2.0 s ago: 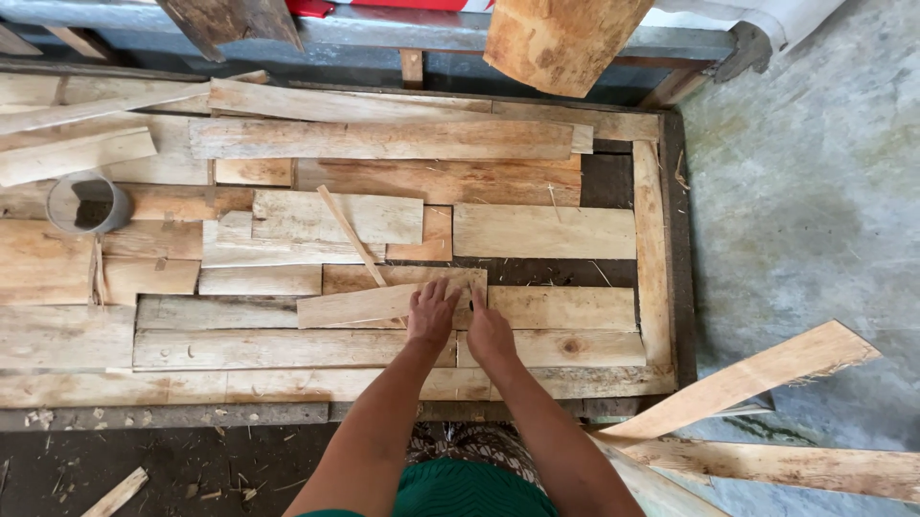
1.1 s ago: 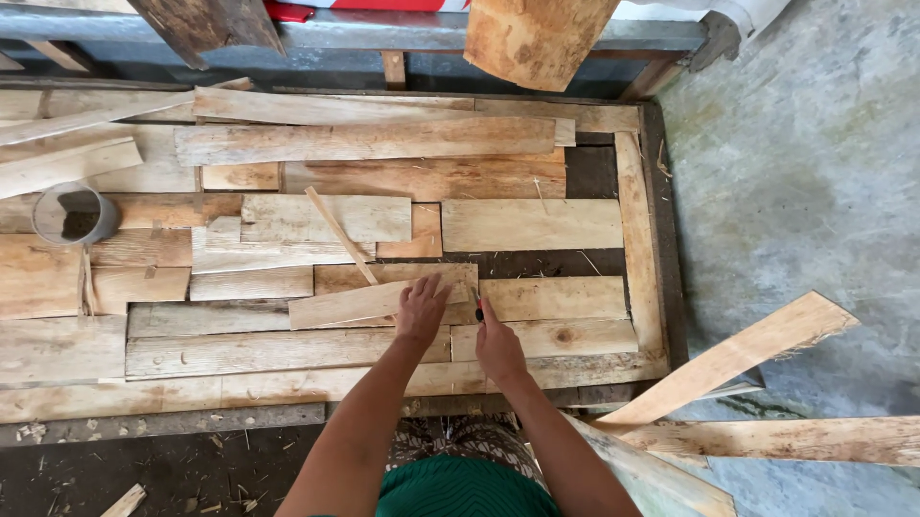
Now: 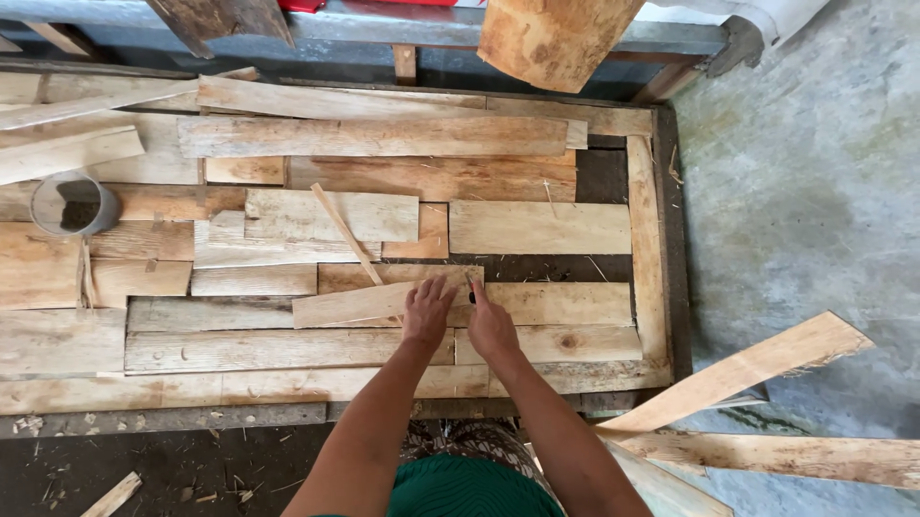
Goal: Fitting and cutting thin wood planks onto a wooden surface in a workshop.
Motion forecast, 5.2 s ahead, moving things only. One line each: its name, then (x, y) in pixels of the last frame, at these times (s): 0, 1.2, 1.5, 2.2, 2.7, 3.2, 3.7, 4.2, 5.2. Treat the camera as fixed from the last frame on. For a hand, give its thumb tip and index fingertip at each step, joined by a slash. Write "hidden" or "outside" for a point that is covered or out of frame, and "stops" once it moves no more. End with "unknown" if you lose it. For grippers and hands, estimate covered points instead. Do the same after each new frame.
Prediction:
red utility knife: (471, 293) (473, 312) (473, 319) (504, 305) (480, 301) (471, 294) (467, 292) (469, 307) (469, 290)
left hand: (441, 308)/(454, 287) (443, 311)/(454, 290) (442, 310)/(453, 288) (438, 287)/(454, 270) (443, 303)/(454, 284) stops
right hand: (475, 311)/(479, 278) (478, 333)/(478, 297) (477, 343)/(481, 307) (505, 322)/(514, 291) (483, 318)/(487, 287) (471, 311)/(479, 279) (468, 312)/(476, 278) (474, 326)/(478, 290) (469, 310)/(478, 277)

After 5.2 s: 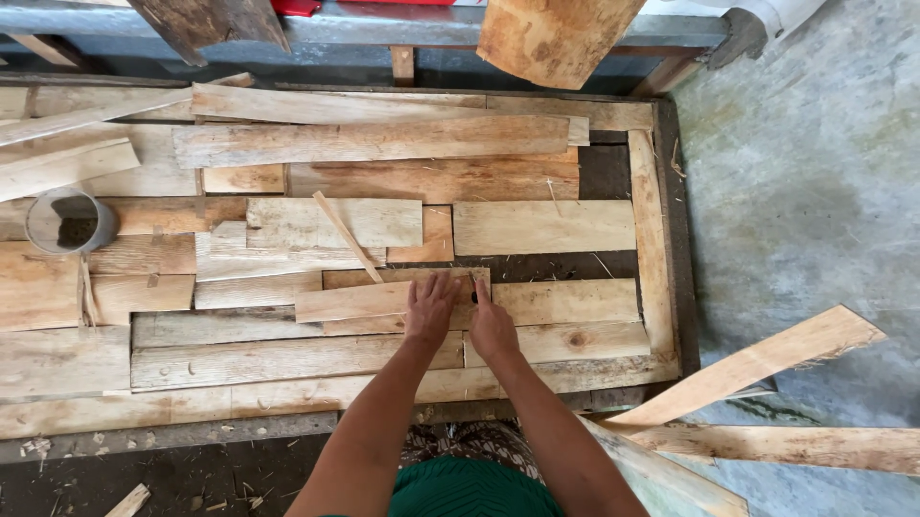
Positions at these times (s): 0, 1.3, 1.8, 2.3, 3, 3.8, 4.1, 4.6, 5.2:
red utility knife: (474, 293) (472, 298) (475, 309) (474, 316) (476, 325) (489, 302) (481, 293) (491, 289) (485, 328)
right hand: (475, 312)/(482, 279) (477, 319)/(481, 280) (478, 328)/(483, 295) (476, 342)/(485, 303) (478, 353)/(486, 316) (484, 313)/(491, 307) (470, 303)/(485, 296) (483, 296)/(490, 296) (484, 345)/(489, 323)

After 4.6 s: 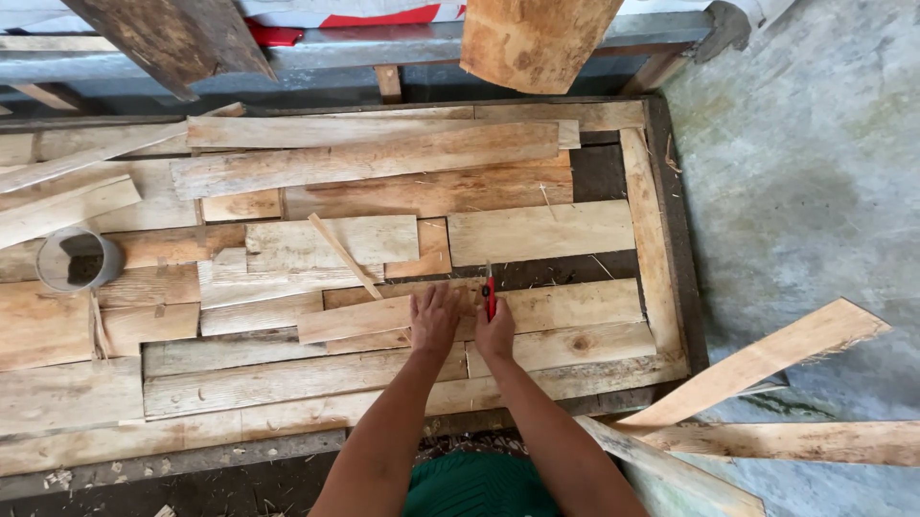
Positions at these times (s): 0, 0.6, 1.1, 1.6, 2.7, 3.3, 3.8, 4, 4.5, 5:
red utility knife: (489, 296) (484, 335) (481, 341) (475, 338) (488, 294) (487, 282) (484, 271) (491, 253) (466, 148) (451, 130)
left hand: (457, 314)/(457, 290) (459, 316)/(458, 290) (460, 316)/(458, 291) (461, 315)/(458, 290) (459, 312)/(459, 290) (458, 313)/(457, 289) (460, 309)/(457, 287) (463, 296)/(458, 284) (455, 237)/(454, 231) (450, 240)/(451, 234)
right hand: (481, 303)/(489, 302) (484, 352)/(489, 330) (479, 357)/(484, 335) (469, 360)/(486, 339) (478, 313)/(491, 303) (480, 298)/(494, 292) (479, 284)/(490, 287) (482, 262)/(492, 271) (453, 140)/(456, 149) (441, 125)/(441, 119)

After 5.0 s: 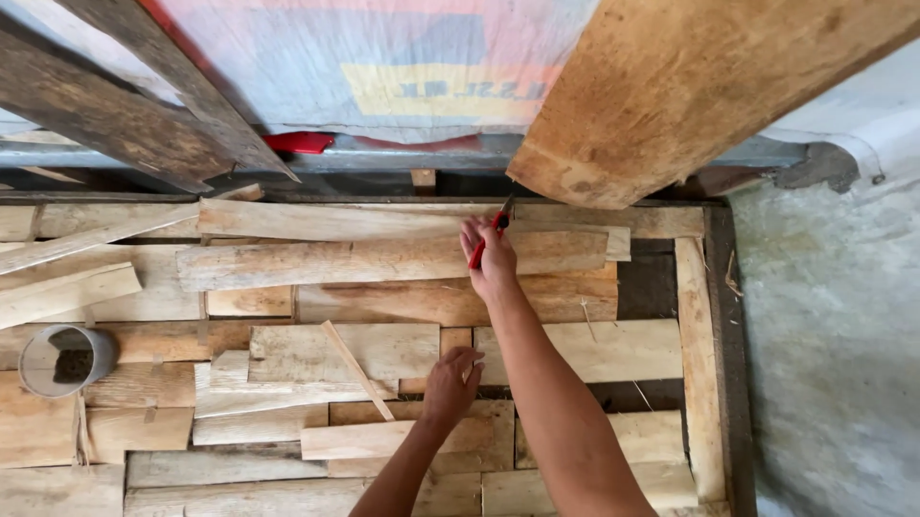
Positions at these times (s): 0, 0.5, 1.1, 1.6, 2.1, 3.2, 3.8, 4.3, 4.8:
red utility knife: (492, 231) (581, 354) (582, 407) (579, 413) (574, 426) (591, 405) (681, 399) (706, 396) (717, 390)
short tan wood plank: (388, 438) (388, 438) (388, 438) (388, 438) (388, 438) (495, 434) (558, 418) (595, 401) (613, 393)
left hand: (479, 364)/(480, 355) (469, 417)/(469, 406) (521, 482)/(528, 453) (519, 487)/(528, 456) (521, 489)/(527, 467) (497, 458)/(477, 415) (518, 444)/(515, 405) (561, 418)/(559, 379) (579, 414)/(579, 376)
right hand: (481, 226)/(482, 217) (560, 367)/(574, 373) (575, 430)/(597, 408) (573, 433)/(594, 412) (574, 436)/(588, 421) (569, 416)/(576, 409) (658, 404)/(666, 400) (680, 403)/(692, 399) (690, 399)/(705, 397)

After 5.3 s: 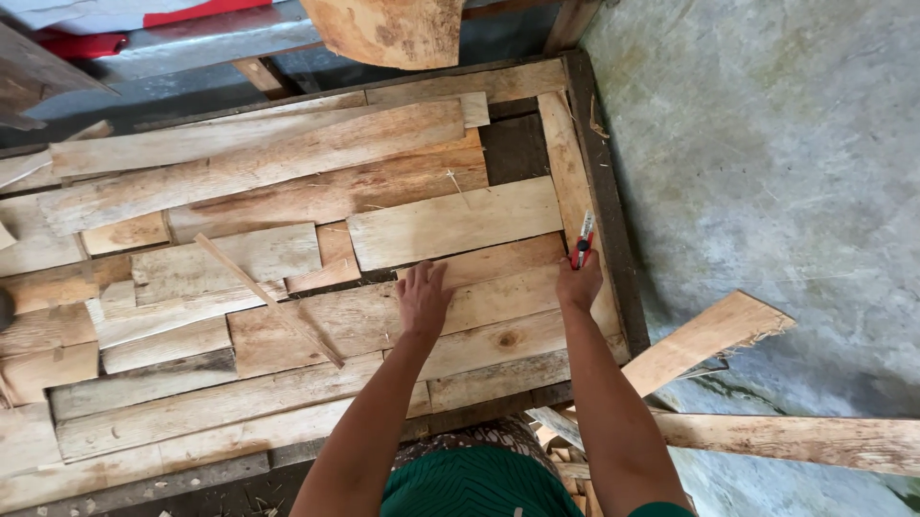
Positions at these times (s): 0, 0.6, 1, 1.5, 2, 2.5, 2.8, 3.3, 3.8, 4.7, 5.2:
red utility knife: (582, 243) (579, 248) (579, 246) (580, 247) (584, 248) (583, 246) (585, 247) (583, 245) (565, 246) (605, 257) (508, 245)
short tan wood plank: (482, 264) (481, 266) (481, 267) (481, 267) (482, 266) (480, 268) (482, 268) (481, 267) (477, 266) (498, 282) (409, 257)
left hand: (453, 292)/(443, 263) (415, 305)/(404, 284) (412, 307)/(405, 286) (412, 308)/(405, 286) (412, 309)/(405, 286) (412, 307)/(404, 288) (409, 317)/(406, 288) (408, 317)/(405, 289) (419, 315)/(416, 288) (448, 293)/(435, 279) (407, 291)/(406, 287)
right hand: (562, 257)/(576, 252) (562, 262)/(574, 255) (561, 261)/(574, 256) (563, 260)/(576, 254) (563, 261)/(578, 255) (562, 260)/(579, 258) (563, 261)/(580, 258) (562, 261)/(578, 259) (549, 263)/(567, 258) (581, 253)/(592, 254) (488, 256)/(494, 257)

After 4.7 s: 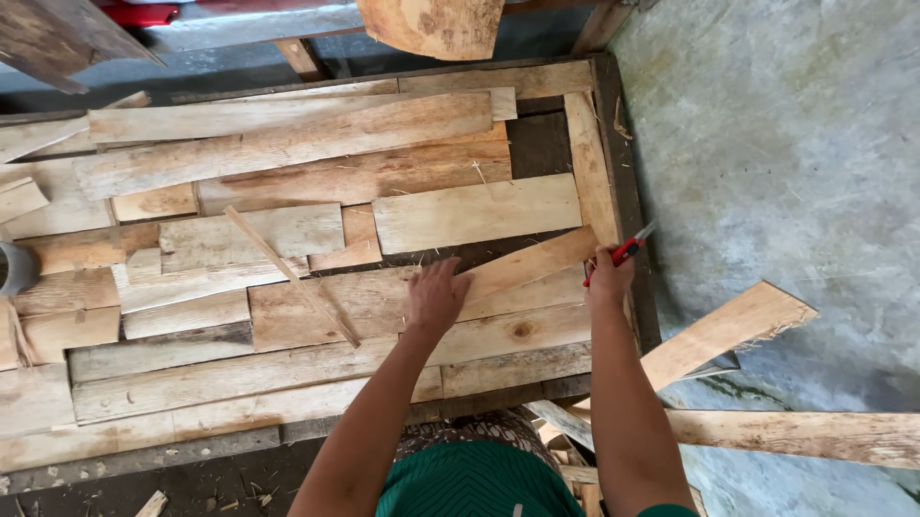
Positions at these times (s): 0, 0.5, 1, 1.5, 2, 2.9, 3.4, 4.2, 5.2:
red utility knife: (622, 251) (530, 231) (464, 238) (423, 201) (409, 187) (408, 187) (405, 188) (404, 195) (406, 204)
short tan wood plank: (517, 267) (431, 238) (406, 249) stops
left hand: (468, 274)/(456, 260) (427, 270)/(425, 268) (404, 275)/(387, 263) (400, 245)/(401, 211) (403, 242)/(398, 210) (402, 245)/(398, 210) (404, 247)/(398, 210) (402, 239)/(396, 208) (407, 239)/(397, 208)
right hand: (599, 246)/(609, 248) (510, 240)/(515, 243) (459, 253)/(460, 249) (427, 216)/(429, 186) (416, 207)/(416, 175) (416, 210)/(416, 175) (410, 210)/(415, 175) (411, 217)/(413, 181) (416, 231)/(412, 191)

